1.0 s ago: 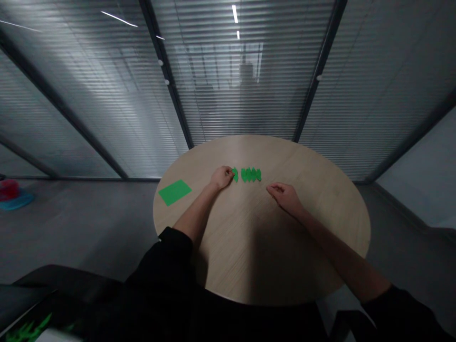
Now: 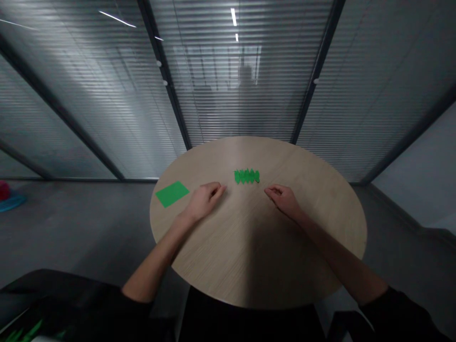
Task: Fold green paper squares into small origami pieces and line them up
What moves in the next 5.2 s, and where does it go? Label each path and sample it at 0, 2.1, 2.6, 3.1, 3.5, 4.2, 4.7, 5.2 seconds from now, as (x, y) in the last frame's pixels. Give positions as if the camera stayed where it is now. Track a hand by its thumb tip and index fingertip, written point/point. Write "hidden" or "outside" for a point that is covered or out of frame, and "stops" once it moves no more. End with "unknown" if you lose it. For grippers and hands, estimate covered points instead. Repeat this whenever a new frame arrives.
green paper square: hidden hidden hidden (161, 248) (240, 216) (251, 205) (255, 202) (256, 205)
right hand: (266, 190)/(266, 195) (265, 191)/(266, 196) (265, 191)/(266, 196) (265, 192)/(266, 196) (263, 192)/(262, 198) (259, 200)/(257, 200) (262, 201)/(261, 202) (263, 202)/(261, 202)

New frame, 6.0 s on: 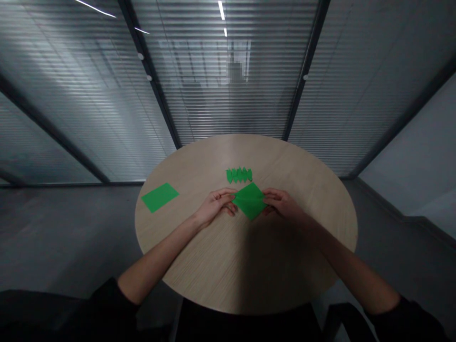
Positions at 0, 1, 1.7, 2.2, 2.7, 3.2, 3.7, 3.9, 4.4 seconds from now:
green paper square: (250, 200) (254, 202) (249, 214) (250, 211) (251, 204) (249, 207) (252, 209) stops
left hand: (237, 196)/(239, 195) (241, 198)/(241, 197) (243, 201)/(240, 201) (247, 202)/(244, 192) (249, 202)/(244, 208) (248, 201)/(246, 198) (249, 205)/(251, 198) (250, 206)/(253, 197) (250, 206)/(255, 199)
right hand: (260, 201)/(257, 198) (265, 204)/(263, 202) (264, 205)/(256, 205) (248, 210)/(246, 207) (251, 208)/(253, 205) (253, 204)/(256, 207) stops

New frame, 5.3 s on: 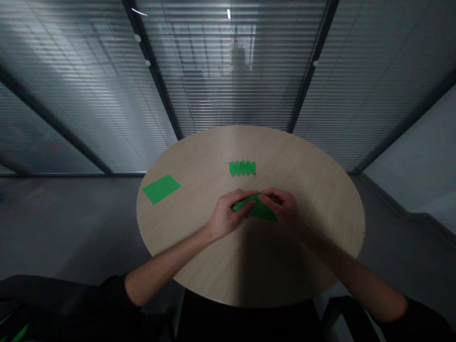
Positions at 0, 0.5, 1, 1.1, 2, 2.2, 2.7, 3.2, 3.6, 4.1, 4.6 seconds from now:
green paper square: (258, 207) (258, 208) (259, 208) (258, 208) (261, 203) (259, 205) (256, 214) (253, 206) (251, 210) stops
left hand: (254, 202)/(259, 195) (254, 203)/(260, 195) (255, 203)/(259, 197) (257, 204)/(257, 196) (252, 200)/(239, 205) (257, 208)/(245, 199) (258, 209)/(254, 209) (260, 224)/(261, 220) (264, 242)/(262, 226) (262, 243)/(256, 224) (262, 243)/(249, 223)

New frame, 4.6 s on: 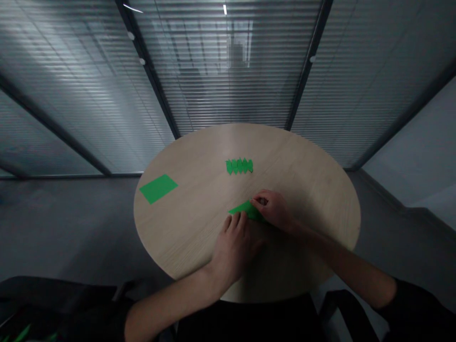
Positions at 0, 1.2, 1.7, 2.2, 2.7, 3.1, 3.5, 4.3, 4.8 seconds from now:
green paper square: (248, 210) (247, 211) (247, 212) (247, 212) (247, 214) (247, 213) (248, 214) (250, 226) (249, 228)
left hand: (260, 239)/(247, 220) (264, 242)/(256, 223) (266, 244)/(258, 224) (271, 254)/(268, 230) (269, 257)/(264, 228) (266, 251)/(255, 227) (264, 252)/(260, 235) (243, 220)/(244, 225) (242, 221)/(247, 213)
right hand: (252, 200)/(252, 203) (251, 203)/(251, 206) (250, 203)/(251, 207) (251, 204)/(251, 206) (252, 204)/(252, 208) (251, 204)/(251, 208) (251, 204)/(251, 208) (248, 217)/(249, 216) (250, 218)/(252, 218)

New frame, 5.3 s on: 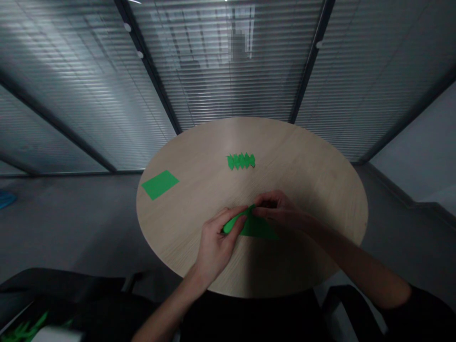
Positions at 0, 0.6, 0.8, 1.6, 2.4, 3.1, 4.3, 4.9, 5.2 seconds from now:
green paper square: (252, 224) (252, 224) (252, 224) (252, 225) (252, 225) (252, 226) (246, 210) stops
left hand: (245, 217)/(251, 211) (244, 217)/(250, 211) (244, 217)/(250, 210) (244, 217)/(250, 211) (244, 217)/(250, 211) (244, 218)/(250, 211) (258, 236)/(258, 225) (261, 242)/(260, 227) (267, 240)/(256, 222)
right hand: (252, 214)/(254, 214) (252, 214)/(254, 215) (252, 215)/(253, 215) (252, 214)/(254, 216) (252, 214)/(255, 217) (251, 214)/(253, 215) (250, 201)/(253, 207) stops

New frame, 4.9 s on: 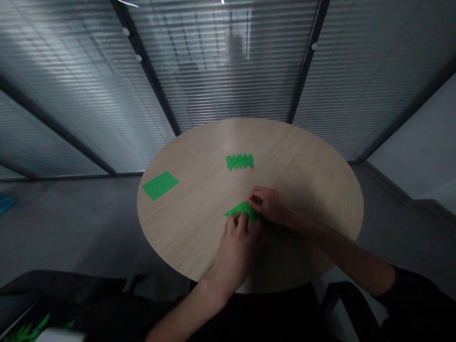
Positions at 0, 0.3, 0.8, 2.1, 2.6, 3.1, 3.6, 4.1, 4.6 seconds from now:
left hand: (260, 241)/(259, 226) (266, 238)/(255, 221) (275, 253)/(267, 228) (261, 248)/(246, 221) (255, 235)/(245, 221) (257, 245)/(252, 223) (266, 238)/(255, 214) (265, 246)/(257, 225) (269, 247)/(261, 225)

